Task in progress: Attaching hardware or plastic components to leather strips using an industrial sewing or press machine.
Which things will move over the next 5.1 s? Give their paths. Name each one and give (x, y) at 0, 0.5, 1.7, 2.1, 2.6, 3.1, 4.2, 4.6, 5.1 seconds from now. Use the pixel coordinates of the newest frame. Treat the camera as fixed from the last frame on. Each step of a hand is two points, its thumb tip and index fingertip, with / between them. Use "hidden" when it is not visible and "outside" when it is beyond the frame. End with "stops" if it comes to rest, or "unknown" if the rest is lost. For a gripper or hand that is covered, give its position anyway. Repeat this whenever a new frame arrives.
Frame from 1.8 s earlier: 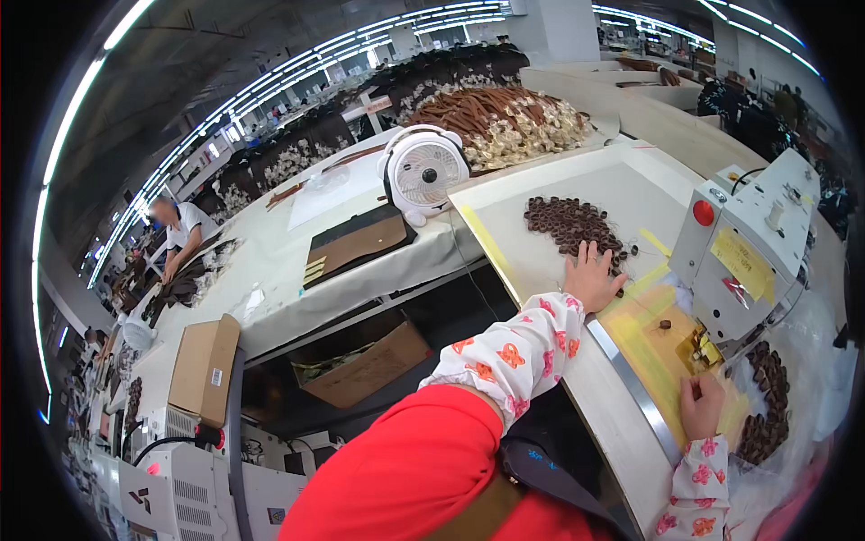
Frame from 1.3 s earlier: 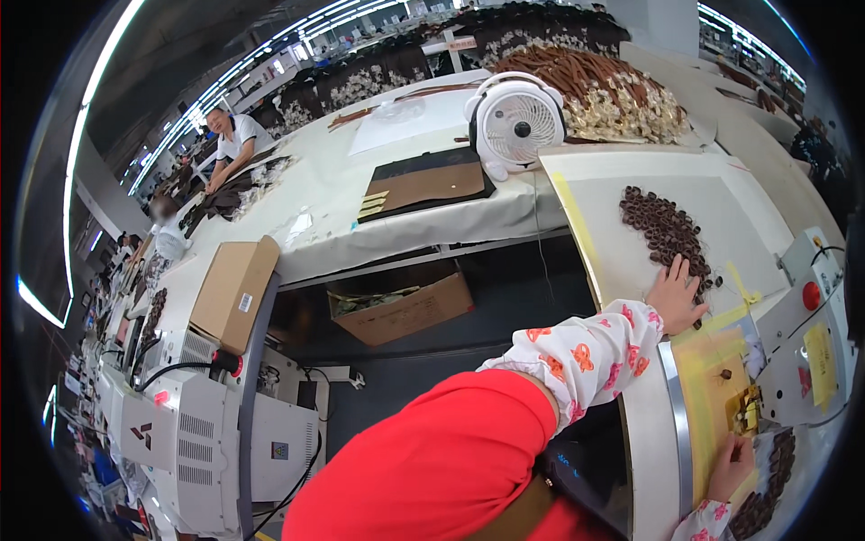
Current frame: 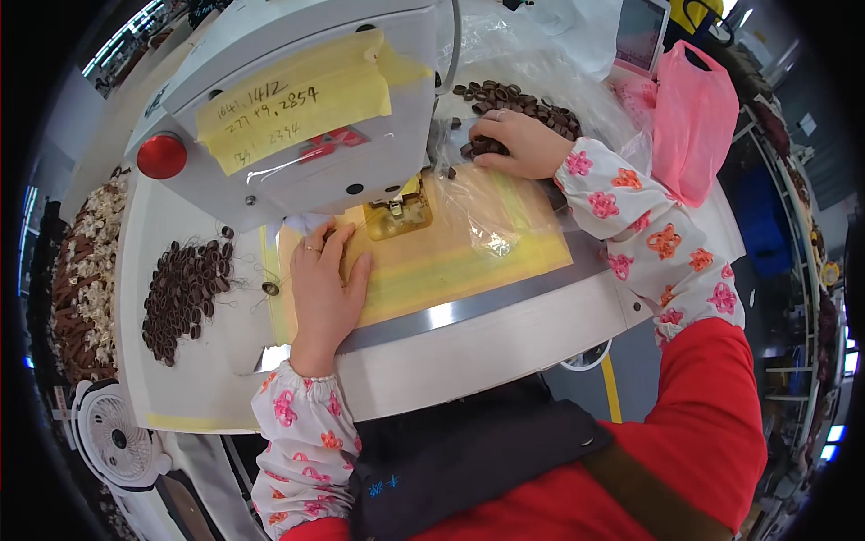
clear plastic bag: (520, 101) (520, 101) (533, 104) (536, 117) (543, 126) (557, 75) (526, 133) stops
pile of brown leather loops: (514, 115) (519, 122) (525, 145) (513, 145) (498, 153) (526, 133) (485, 157) stops
left hand: (367, 257)/(351, 227) (370, 260)/(365, 232) (437, 251)/(435, 243) (502, 234)/(479, 187) (518, 234)/(469, 150) (536, 219)/(508, 155) (317, 307)/(281, 275) (281, 279)/(256, 260) (389, 215)/(378, 201)
right hand: (483, 158)/(479, 138) (454, 142)/(450, 130) (520, 42)/(534, 5) (573, 127)/(582, 100) (561, 78)/(545, 57) (574, 115)/(585, 93) (460, 228)/(434, 201) (489, 153)/(485, 142) (502, 145)/(493, 140)

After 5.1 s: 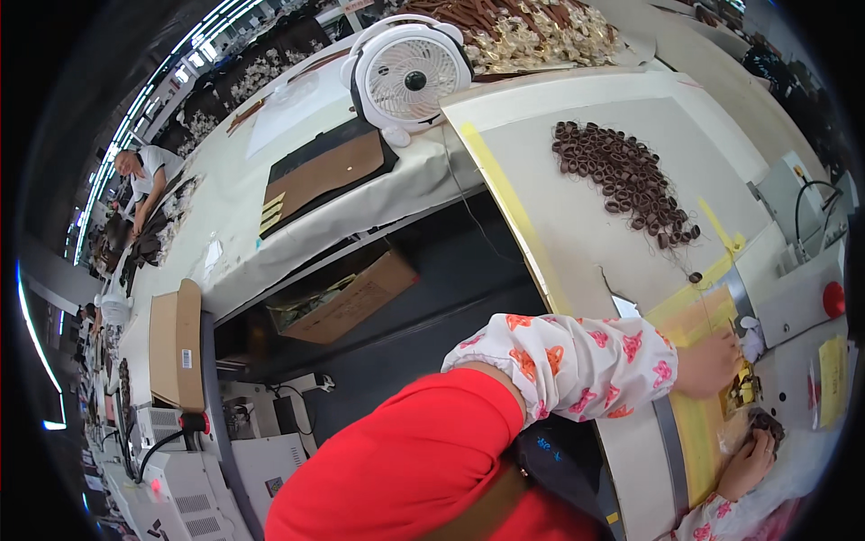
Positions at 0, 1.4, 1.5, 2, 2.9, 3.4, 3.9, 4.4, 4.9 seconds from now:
brown leather loop: hidden (732, 350) (727, 353) hidden hidden hidden hidden hidden (704, 335)
brown leather loop: hidden (731, 429) (737, 433) (737, 423) hidden hidden (691, 408) (691, 408) (702, 408)
left hand: (719, 377)/(725, 363) (716, 339)/(727, 334) (712, 334)/(727, 331) (716, 367)/(720, 363) (715, 368)/(718, 368) (710, 337)/(713, 342) (702, 340)/(713, 326) (707, 367)/(722, 345) (708, 396)/(721, 379)
right hand: (758, 441)/(760, 433) (729, 438)/(733, 429) (736, 438)/(740, 430) (735, 433)/(744, 421) (810, 446)/(827, 408) (758, 452)/(762, 449) (685, 412)/(694, 402) (695, 411)/(694, 402) (703, 413)/(706, 405)

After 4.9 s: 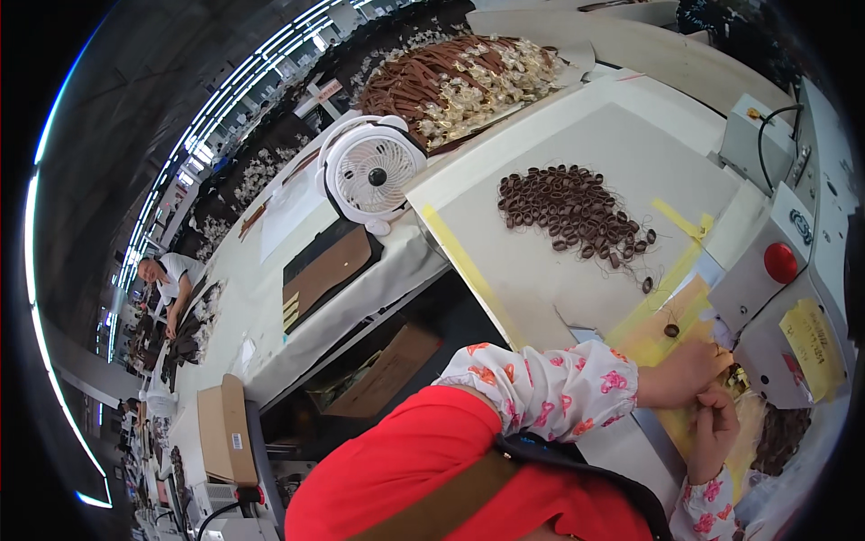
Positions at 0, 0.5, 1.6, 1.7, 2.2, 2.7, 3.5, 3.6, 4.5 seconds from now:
brown leather loop: (700, 402) (698, 400) (728, 390) (724, 385) (717, 390) (723, 384) (730, 375) stops
left hand: (708, 387)/(717, 366) (719, 371)/(721, 368) (714, 378)/(713, 379) (718, 381)/(712, 380) (712, 394)/(708, 385) (717, 387)/(714, 375) (727, 375)/(716, 360) stops
right hand: (704, 407)/(704, 398) (701, 406)/(708, 402) (720, 396)/(739, 379) (718, 394)/(735, 379) (710, 403)/(720, 390) (722, 397)/(729, 392) (735, 384)/(740, 381) (737, 386)/(741, 383) (737, 386)/(742, 392)

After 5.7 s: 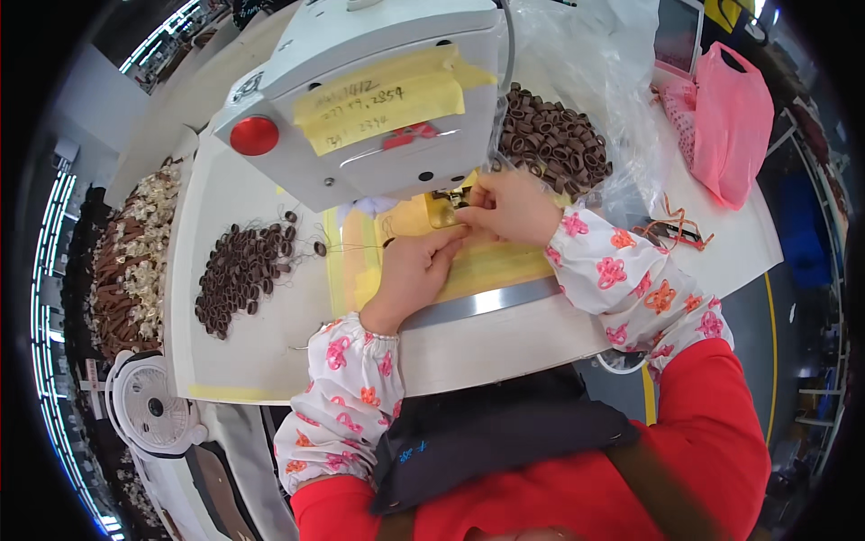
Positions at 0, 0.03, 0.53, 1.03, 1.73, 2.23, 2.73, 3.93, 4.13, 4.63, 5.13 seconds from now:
left hand: (451, 243)/(456, 232) (452, 245)/(459, 233) (450, 246)/(456, 235) (446, 229)/(442, 229) (445, 208)/(435, 212) (445, 208)/(435, 219) (449, 207)/(436, 214) (441, 209)/(431, 215) (446, 206)/(435, 212) (360, 228)/(355, 232) (460, 215)/(440, 194)
right hand: (460, 217)/(474, 206) (463, 217)/(476, 208) (460, 219)/(467, 215) (463, 231)/(467, 227) (467, 201)/(470, 195) (470, 200)/(477, 196) (470, 200)/(477, 196) (466, 202)/(475, 199) (470, 200)/(479, 197) (532, 146)/(521, 127) (539, 129)/(534, 114)

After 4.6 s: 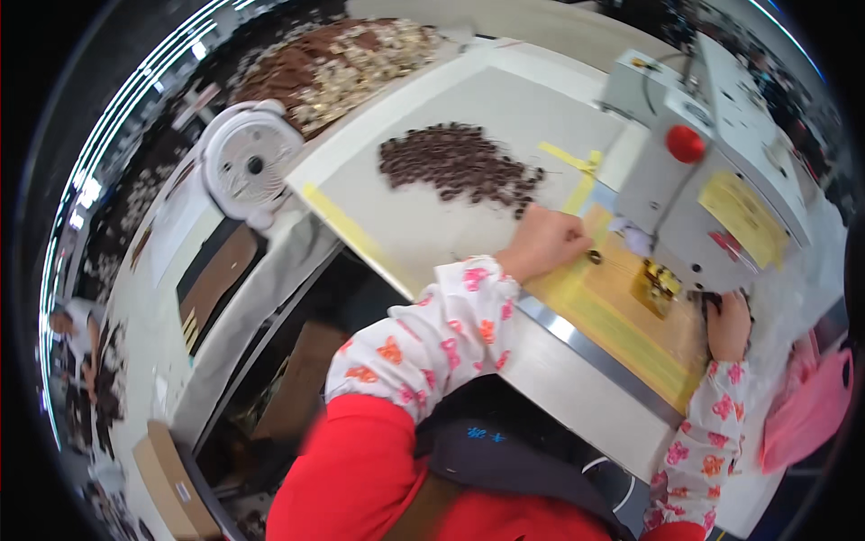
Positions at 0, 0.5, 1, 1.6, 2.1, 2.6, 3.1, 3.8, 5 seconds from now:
brown leather loop: hidden hidden hidden hidden hidden hidden (656, 304) (638, 302) (650, 288)
left hand: (584, 241)/(575, 239) (639, 301)/(642, 274) (649, 298)/(648, 297) (645, 285)/(648, 280) (648, 291)/(646, 286) (648, 288)/(647, 286) (639, 292)/(636, 294) (641, 316)/(633, 307) (644, 286)/(631, 281)
right hand: (713, 304)/(718, 285) (722, 296)/(727, 284) (646, 340)/(648, 329) (638, 323)/(639, 310) (641, 320)/(644, 305) (643, 319)/(647, 305) (653, 318)/(667, 302) (642, 320)/(648, 314) (665, 296)/(668, 296)

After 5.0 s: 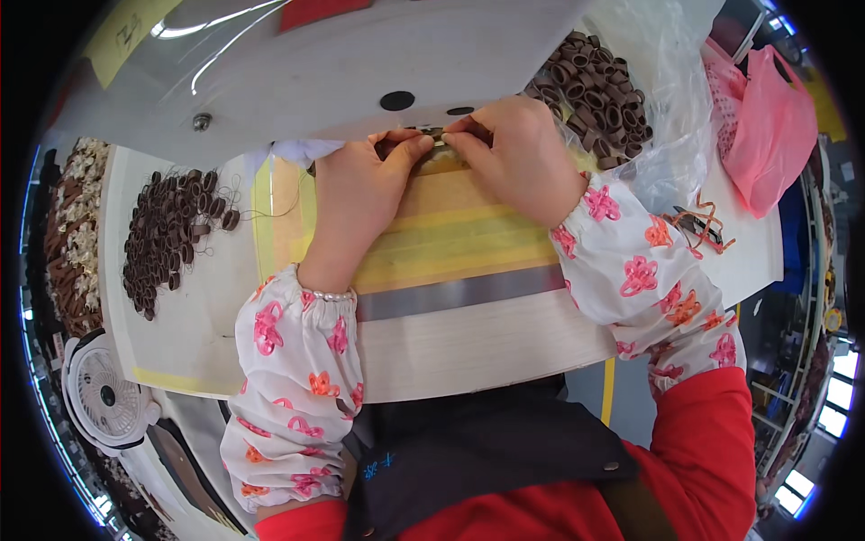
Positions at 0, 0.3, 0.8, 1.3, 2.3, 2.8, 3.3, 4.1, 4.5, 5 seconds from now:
left hand: (426, 142)/(410, 146) (427, 144)/(409, 144) (426, 139)/(409, 141) (438, 141)/(414, 147) (442, 175)/(428, 188) (435, 175)/(438, 148) (454, 171)/(462, 146) (472, 159)/(474, 149) (470, 161)/(473, 145) (474, 151)/(475, 136)
right hand: (462, 134)/(468, 130) (461, 136)/(477, 130) (456, 132)/(475, 130) (467, 137)/(482, 130) (474, 191)/(464, 182) (464, 168)/(468, 157) (476, 141)/(491, 135) (478, 150)/(477, 130) (470, 154)/(472, 138) (477, 151)/(476, 136)

